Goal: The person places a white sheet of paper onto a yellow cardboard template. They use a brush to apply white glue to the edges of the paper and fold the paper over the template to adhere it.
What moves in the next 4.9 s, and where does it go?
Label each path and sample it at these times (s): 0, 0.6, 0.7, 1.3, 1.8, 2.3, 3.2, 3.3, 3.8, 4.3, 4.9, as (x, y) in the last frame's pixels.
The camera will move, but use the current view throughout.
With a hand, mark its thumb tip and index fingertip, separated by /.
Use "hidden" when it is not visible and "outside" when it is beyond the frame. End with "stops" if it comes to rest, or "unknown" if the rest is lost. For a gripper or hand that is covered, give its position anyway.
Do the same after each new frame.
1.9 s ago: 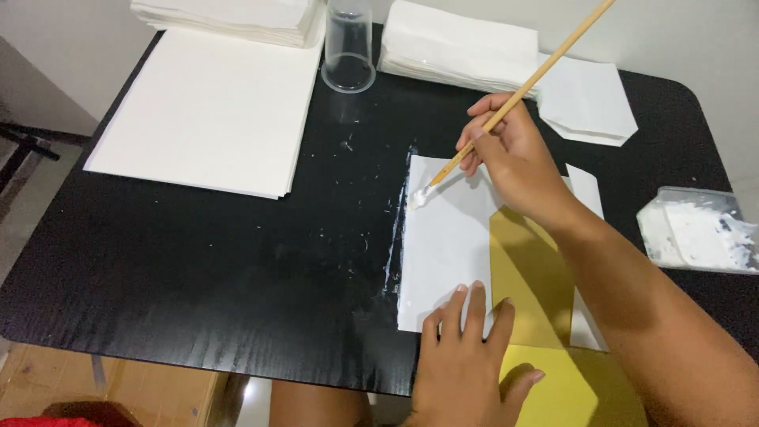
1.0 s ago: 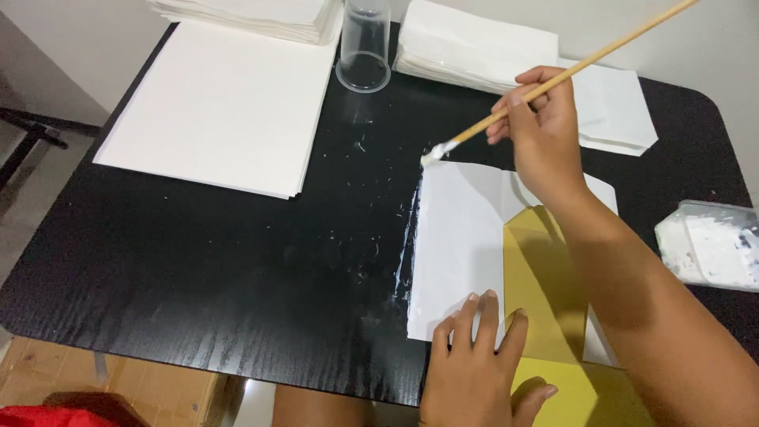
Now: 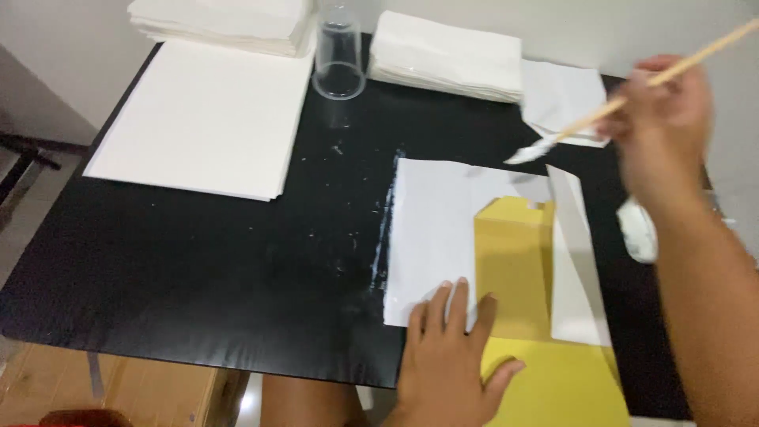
wooden glue brush: (640, 90) outside outside (753, 191) stops
white paper sheet: (467, 247) (467, 247) (467, 247) (467, 247) (471, 246) (471, 248) (470, 248) (471, 249) (480, 254) (478, 249) (533, 256)
left hand: (523, 360)/(492, 300) (519, 354)/(492, 291) (522, 356)/(494, 291) (529, 358)/(496, 301) (533, 355)/(497, 298) (480, 196)/(472, 164) (440, 187)/(399, 145) (449, 196)/(402, 149) (471, 284)/(415, 221) (460, 323)/(410, 263) (515, 331)/(528, 310)
right hand: (634, 75)/(648, 71) outside outside (648, 200)/(647, 169) (516, 208)/(517, 171) (510, 210)/(513, 179) (514, 209)/(516, 177) (514, 209)/(516, 176) (519, 205)/(520, 174) (530, 202)/(529, 166) (594, 188)/(567, 155)

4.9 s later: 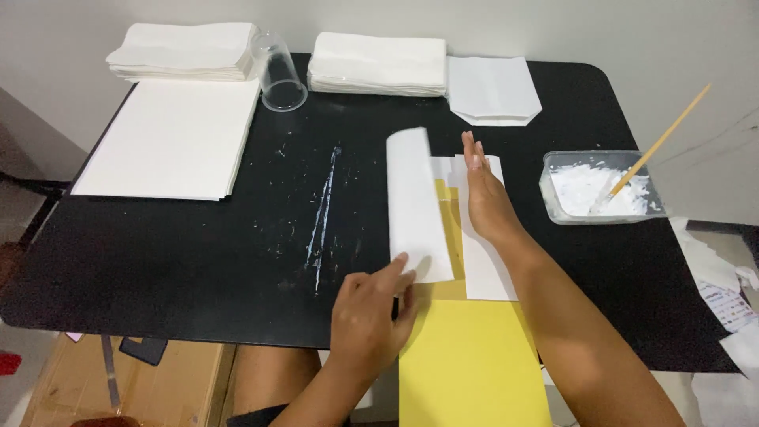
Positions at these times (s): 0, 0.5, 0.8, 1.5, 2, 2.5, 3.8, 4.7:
white paper sheet: (429, 223) (456, 226) (458, 226) (432, 216) (457, 225) (453, 224) (463, 221) (462, 224)
left hand: (413, 289)/(409, 264) (453, 289)/(464, 269) (455, 284)/(464, 267) (415, 272)/(409, 282) (463, 293)/(458, 293) (463, 286)/(466, 275) (489, 255)/(476, 202) (483, 192)/(477, 162)
right hand: (475, 157)/(465, 134) (495, 150)/(477, 130) (498, 150)/(479, 132) (503, 153)/(480, 132) (505, 149)/(482, 131) (507, 150)/(482, 131) (516, 144)/(487, 127) (517, 144)/(491, 128)

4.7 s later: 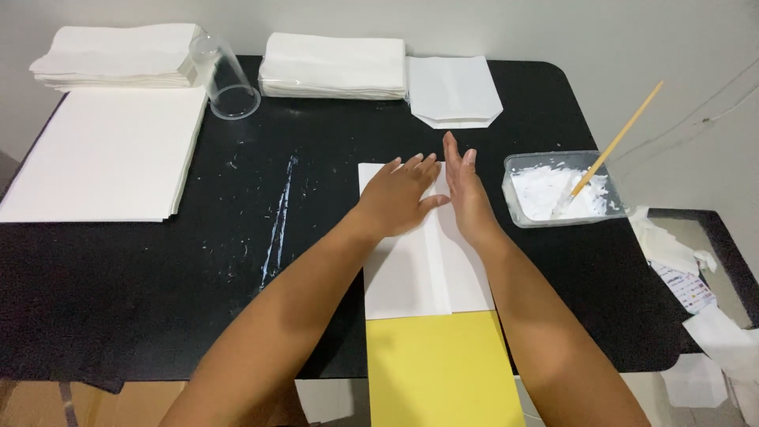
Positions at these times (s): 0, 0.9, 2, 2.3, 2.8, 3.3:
white paper sheet: (423, 237) (422, 234) (400, 221) (403, 233) (399, 217) (396, 200)
yellow cardboard template: (431, 321) (431, 321) (414, 307) (417, 326) (408, 315) (402, 298)
left hand: (446, 200)/(439, 168) (385, 226)/(357, 191) (361, 207)/(336, 169) (358, 206)/(328, 173) (351, 186)/(325, 163) (346, 182)/(324, 159)
right hand: (476, 152)/(451, 133) (466, 151)/(449, 131) (423, 192)/(444, 167) (427, 191)/(452, 166) (430, 173)/(452, 161) (432, 177)/(458, 158)

